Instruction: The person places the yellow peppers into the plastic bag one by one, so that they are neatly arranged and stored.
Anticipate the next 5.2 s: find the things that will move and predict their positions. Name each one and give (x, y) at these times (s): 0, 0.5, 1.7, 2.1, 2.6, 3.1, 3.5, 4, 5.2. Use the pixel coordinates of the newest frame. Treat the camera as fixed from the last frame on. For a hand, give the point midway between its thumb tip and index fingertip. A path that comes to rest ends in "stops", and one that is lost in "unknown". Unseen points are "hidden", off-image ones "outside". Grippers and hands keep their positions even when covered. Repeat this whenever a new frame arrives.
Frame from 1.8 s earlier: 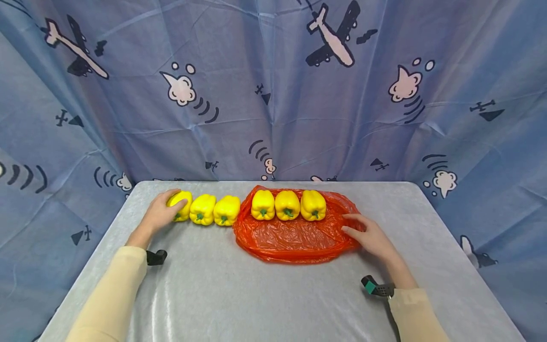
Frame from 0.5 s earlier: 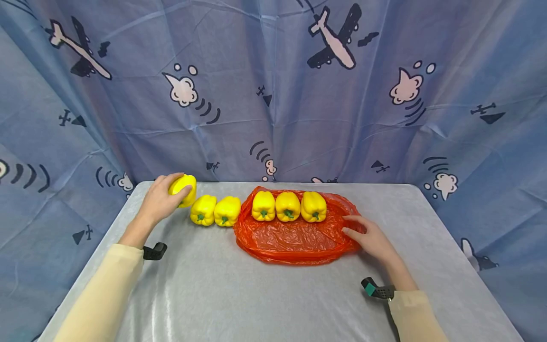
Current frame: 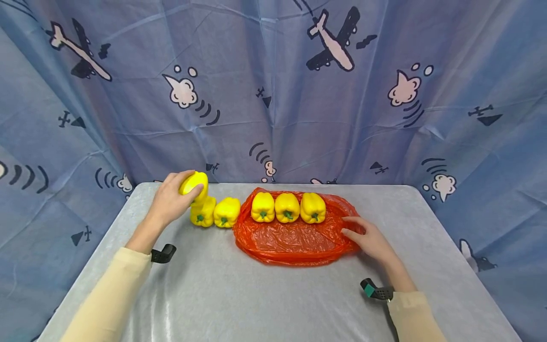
yellow bell pepper: (195, 188) (213, 190) (262, 209) (276, 216) (291, 223) (303, 229) (309, 232) stops
left hand: (208, 177) (227, 180) (278, 199) (291, 206) (306, 213) (316, 218) (322, 221) (323, 225) (323, 227)

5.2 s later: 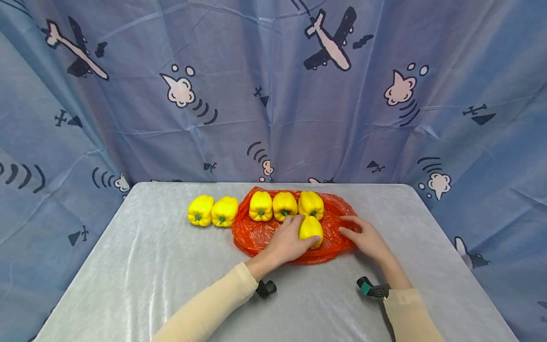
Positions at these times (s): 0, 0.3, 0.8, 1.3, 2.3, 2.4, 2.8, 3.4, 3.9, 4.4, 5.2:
yellow bell pepper: (201, 211) (201, 211) (201, 211) (201, 211) (201, 211) (201, 211) (201, 211) (203, 211) (199, 209) (195, 201) (200, 191)
left hand: (321, 225) (317, 223) (298, 217) (270, 206) (223, 191) (220, 192) (215, 196) (216, 198) (211, 196) (206, 187) (211, 178)

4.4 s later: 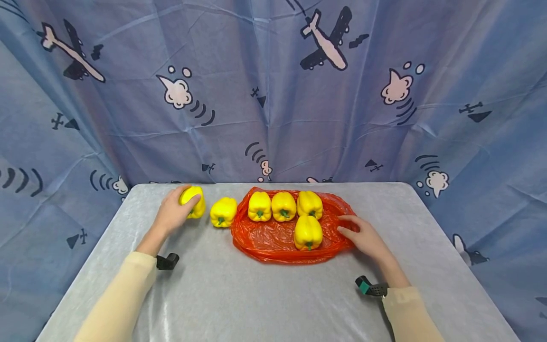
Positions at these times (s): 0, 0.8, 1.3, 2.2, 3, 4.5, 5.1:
yellow bell pepper: (193, 202) (198, 192) (218, 196) (251, 207) (273, 224) (287, 233) (286, 233)
left hand: (204, 188) (210, 179) (232, 183) (264, 194) (287, 211) (299, 221) (300, 221)

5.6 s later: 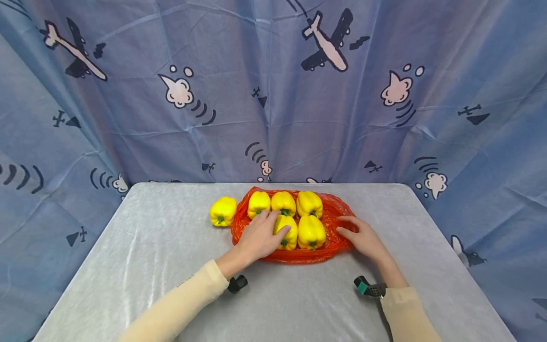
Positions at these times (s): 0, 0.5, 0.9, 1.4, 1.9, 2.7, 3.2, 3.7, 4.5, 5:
yellow bell pepper: (223, 212) (223, 212) (223, 212) (223, 212) (223, 212) (225, 212) (223, 211) (223, 207) (233, 206) (245, 211)
left hand: (294, 219) (279, 210) (261, 203) (241, 195) (237, 196) (240, 200) (237, 198) (236, 194) (246, 193) (259, 199)

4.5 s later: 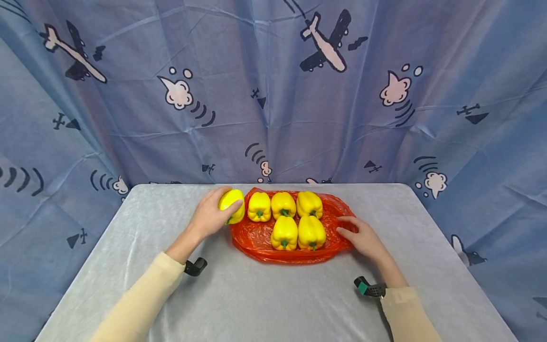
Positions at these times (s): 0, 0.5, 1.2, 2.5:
yellow bell pepper: (232, 206) (244, 212) (254, 223) (261, 231)
left hand: (246, 194) (259, 200) (269, 210) (274, 218)

